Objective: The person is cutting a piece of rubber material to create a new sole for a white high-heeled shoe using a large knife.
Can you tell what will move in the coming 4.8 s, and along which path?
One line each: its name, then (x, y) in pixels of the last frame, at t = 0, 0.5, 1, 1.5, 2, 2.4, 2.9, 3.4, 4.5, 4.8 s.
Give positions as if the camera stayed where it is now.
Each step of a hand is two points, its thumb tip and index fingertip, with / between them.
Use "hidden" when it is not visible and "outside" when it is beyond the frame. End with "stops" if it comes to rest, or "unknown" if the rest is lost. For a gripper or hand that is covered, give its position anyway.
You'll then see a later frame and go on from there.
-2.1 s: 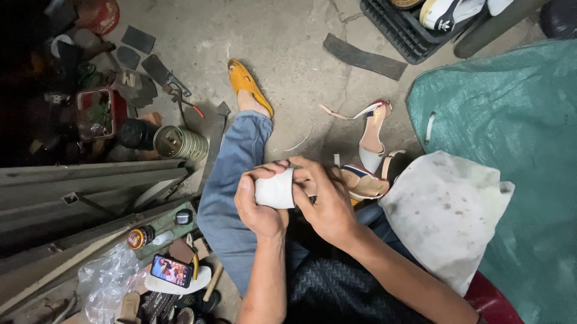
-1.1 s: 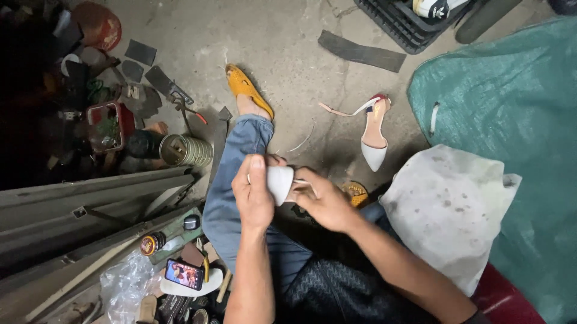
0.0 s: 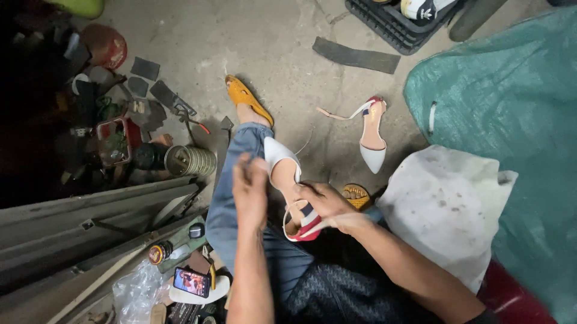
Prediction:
white high-heeled shoe: (290, 189) (287, 188) (286, 189) (280, 190) (281, 193) (273, 197) (273, 207) (279, 188) (294, 185) (279, 186)
left hand: (260, 161)/(245, 155) (298, 178)/(268, 157) (301, 173)/(278, 156) (291, 170)/(276, 154) (280, 169)/(277, 155) (269, 177)/(276, 170) (256, 183)/(264, 179) (259, 178)/(263, 172) (281, 179)/(281, 169) (263, 173)/(260, 161)
right hand: (294, 184)/(291, 201) (295, 202)/(294, 194) (297, 176)/(289, 187) (313, 188)/(300, 172) (310, 205)/(293, 162) (309, 216)/(276, 208) (317, 220)/(285, 198) (313, 189)/(315, 144) (318, 190)/(315, 159) (309, 197)/(302, 175)

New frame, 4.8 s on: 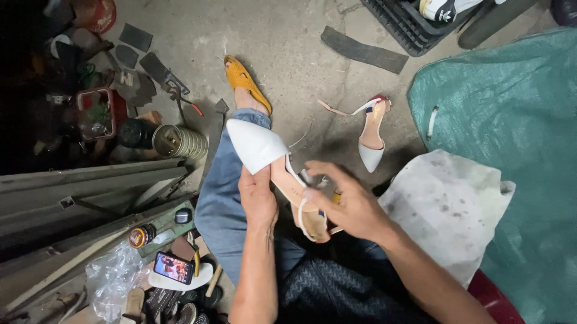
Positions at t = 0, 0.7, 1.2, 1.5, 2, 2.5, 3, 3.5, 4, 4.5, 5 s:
white high-heeled shoe: (283, 178) (305, 162) (386, 92) (423, 89) (400, 101) (389, 110) stops
white high-heeled shoe: (372, 132) (372, 132) (372, 132) (372, 132) (372, 132) (380, 124) (338, 98) (265, 160) (268, 220) (275, 220) (281, 220)
left hand: (263, 163)/(261, 150) (288, 173)/(283, 151) (283, 158)/(281, 145) (230, 185)/(226, 180) (260, 45)/(262, 45) (232, 194)/(213, 190) (231, 197)/(209, 190) (214, 151)/(222, 114) (218, 170)/(256, 148) (239, 169)/(268, 150) (245, 170)/(277, 150)
right hand: (313, 192)/(308, 168) (317, 180)/(314, 155) (388, 123)/(385, 103) (423, 106)/(425, 96) (393, 119)/(399, 111) (384, 113)/(376, 91) (383, 78)/(380, 76) (324, 168)/(319, 152) (287, 222)/(281, 200) (271, 221)/(270, 216) (273, 223)/(272, 212)

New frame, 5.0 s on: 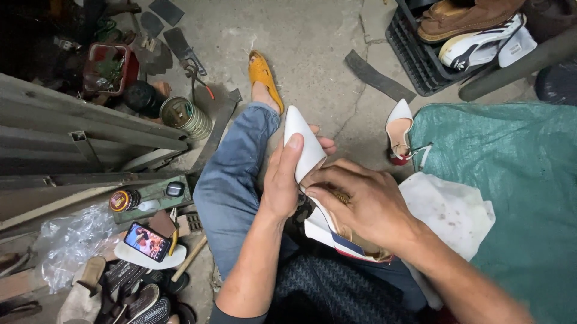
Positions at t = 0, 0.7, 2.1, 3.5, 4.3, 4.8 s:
white high-heeled shoe: (321, 189) (320, 190) (320, 189) (325, 190) (325, 193) (301, 196)
left hand: (296, 137)/(319, 131) (301, 141)/(319, 135) (300, 141)/(317, 138) (297, 152)/(327, 143) (298, 156)/(323, 148) (249, 162)/(290, 141)
right hand: (312, 191)/(308, 182) (311, 189)/(310, 184) (310, 186)/(309, 182) (312, 180)/(318, 185) (313, 174)/(332, 188) (320, 204)/(315, 182)

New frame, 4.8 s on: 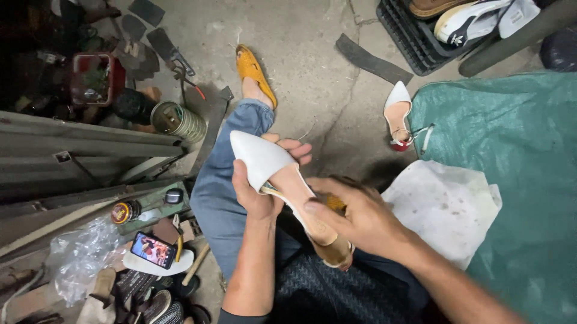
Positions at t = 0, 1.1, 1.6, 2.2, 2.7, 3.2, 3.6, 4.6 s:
white high-heeled shoe: (293, 193) (298, 203) (333, 159) (336, 157) (338, 155) (392, 118) (459, 90) (367, 135)
left hand: (235, 164)/(276, 138) (244, 149)/(296, 135) (313, 165)/(321, 150) (330, 174)/(322, 138) (329, 171)/(326, 138) (316, 165)/(317, 172) (243, 168)/(246, 172) (232, 101)/(223, 90)
right hand: (310, 202)/(304, 179) (305, 209)/(288, 197) (329, 169)/(328, 155) (339, 160)/(334, 154) (340, 159)/(336, 155) (383, 119)/(377, 121) (455, 90)/(459, 86) (368, 129)/(372, 134)

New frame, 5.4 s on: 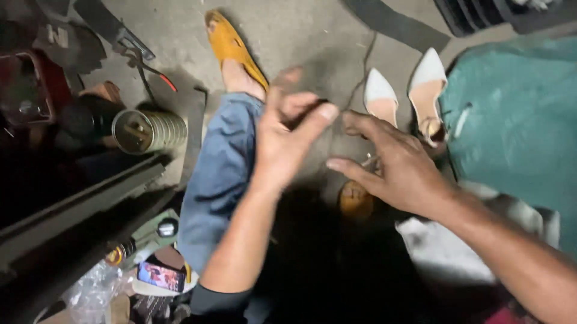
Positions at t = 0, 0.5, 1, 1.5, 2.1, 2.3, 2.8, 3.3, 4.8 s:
small square rubber piece: (316, 90) (411, 166) (442, 159) (430, 154) (415, 169) (376, 192) (329, 198) (312, 170) (347, 322)
long dark rubber strip: (395, 22) (395, 22) (395, 22) (395, 22) (395, 22) (395, 22) (395, 22) (385, 14) (425, 195)
black-handled scissors: hidden (316, 196) (305, 189) (309, 191) (316, 194) (318, 199) (318, 199) hidden hidden
left hand: (331, 111)/(303, 78) (318, 198)/(307, 192) (311, 212)/(292, 194) (314, 214)/(299, 201) (319, 219)/(308, 212) (334, 202)/(337, 202) (313, 194)/(305, 211) (311, 183)/(315, 179) (349, 306)/(340, 287)
right hand: (335, 168)/(343, 116) (429, 168)/(418, 158) (445, 160)/(429, 151) (438, 157)/(429, 160) (429, 164)/(420, 160) (387, 181)/(372, 176) (353, 148)/(351, 143) (416, 43)/(423, 14) (377, 247)/(371, 200)

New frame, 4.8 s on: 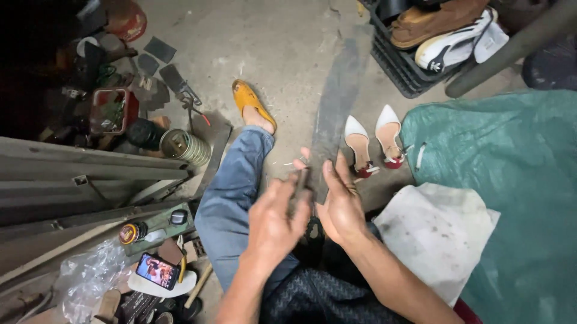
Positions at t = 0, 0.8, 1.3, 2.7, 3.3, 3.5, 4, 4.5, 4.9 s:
small square rubber piece: (300, 187) (320, 190) (319, 193) (323, 204) (313, 216) (313, 214) (314, 192) (359, 147) (375, 137)
long dark rubber strip: (338, 108) (317, 106) (313, 106) (315, 110) (275, 131) (272, 141) (229, 169) (308, 108) (346, 84)
left hand: (306, 195)/(301, 183) (316, 214)/(315, 194) (313, 216)/(316, 198) (311, 225)/(307, 190) (302, 221)/(294, 202) (306, 213)/(299, 205) (300, 202)/(287, 184) (307, 187)/(306, 192) (311, 237)/(301, 229)
right hand: (326, 163)/(325, 142) (333, 157)/(310, 148) (332, 159)/(311, 151) (331, 208)/(308, 160) (323, 222)/(308, 160) (319, 214)/(305, 162) (319, 202)/(314, 180) (361, 150)/(361, 133) (381, 141)/(385, 128)

